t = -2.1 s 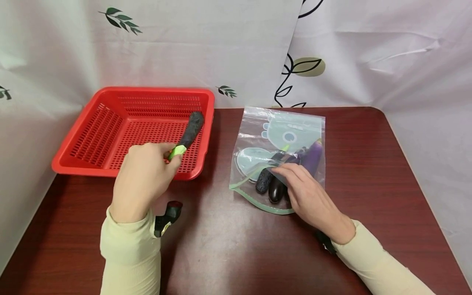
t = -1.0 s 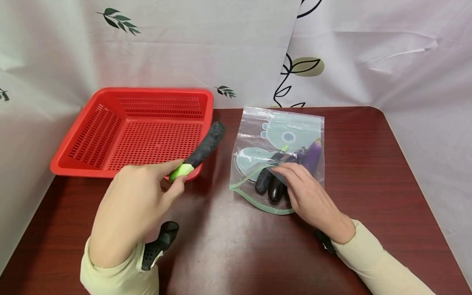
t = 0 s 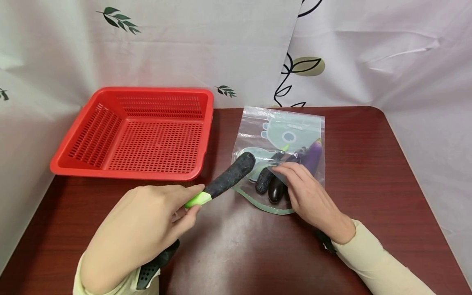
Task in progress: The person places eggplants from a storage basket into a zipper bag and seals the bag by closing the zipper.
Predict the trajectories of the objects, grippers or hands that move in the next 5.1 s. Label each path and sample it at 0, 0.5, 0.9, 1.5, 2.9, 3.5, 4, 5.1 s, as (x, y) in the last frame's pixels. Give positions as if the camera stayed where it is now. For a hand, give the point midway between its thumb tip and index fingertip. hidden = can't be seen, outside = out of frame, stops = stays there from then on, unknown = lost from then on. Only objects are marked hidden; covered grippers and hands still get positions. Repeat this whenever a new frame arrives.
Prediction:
dark eggplant with bright green stem: (225, 179) (232, 187) (234, 194) (244, 194) (253, 180) (253, 176) (254, 175) (259, 167)
left hand: (192, 207) (200, 213) (200, 222) (209, 221) (227, 203) (232, 198) (241, 198) (248, 194)

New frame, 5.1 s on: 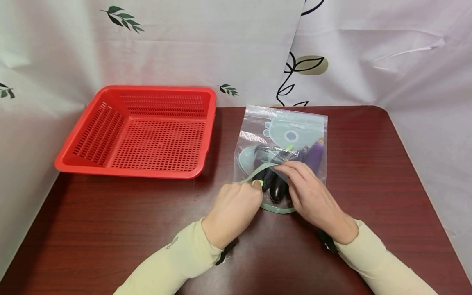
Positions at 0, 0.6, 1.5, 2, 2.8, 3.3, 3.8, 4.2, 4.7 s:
dark eggplant with bright green stem: (260, 166) (262, 159) (250, 166) stops
left hand: (250, 193) (251, 191) (238, 195) (229, 184) (223, 190) (215, 186) (209, 182) (225, 183) (269, 178)
right hand: (280, 175) (283, 175) (290, 197) (309, 211) (320, 192) (334, 178) (344, 169) stops

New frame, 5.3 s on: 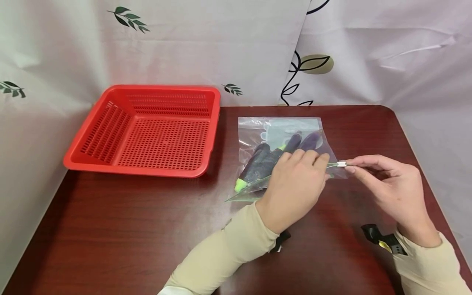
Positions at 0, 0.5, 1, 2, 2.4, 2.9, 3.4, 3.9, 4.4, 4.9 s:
left hand: (324, 165) (337, 168) (337, 167) (328, 166) (325, 166) (322, 166) (319, 166) (315, 167) (310, 168) (306, 170)

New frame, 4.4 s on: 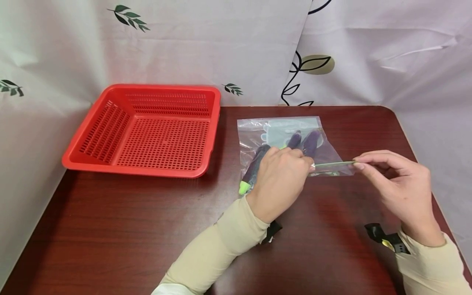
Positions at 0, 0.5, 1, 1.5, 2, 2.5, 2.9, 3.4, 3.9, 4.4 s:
left hand: (311, 169) (306, 171) (302, 171) (297, 172) (291, 174) (283, 175) (277, 175) (274, 175) (271, 176) (268, 175)

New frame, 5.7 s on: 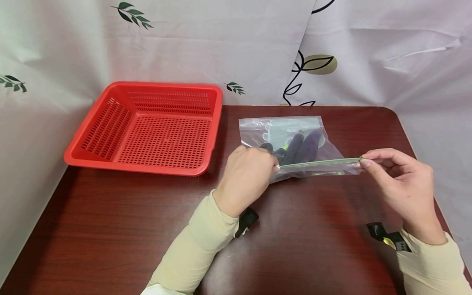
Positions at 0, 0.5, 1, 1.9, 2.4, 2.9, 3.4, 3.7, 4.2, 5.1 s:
left hand: (268, 172) (266, 171) (261, 172) (257, 167) (255, 169) (251, 170) (251, 169) (248, 169) (243, 170) (237, 169)

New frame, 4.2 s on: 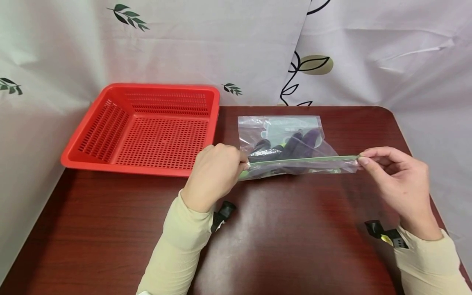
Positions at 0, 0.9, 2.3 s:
left hand: (241, 170) (235, 169) (223, 181)
right hand: (363, 160) (363, 160) (351, 181)

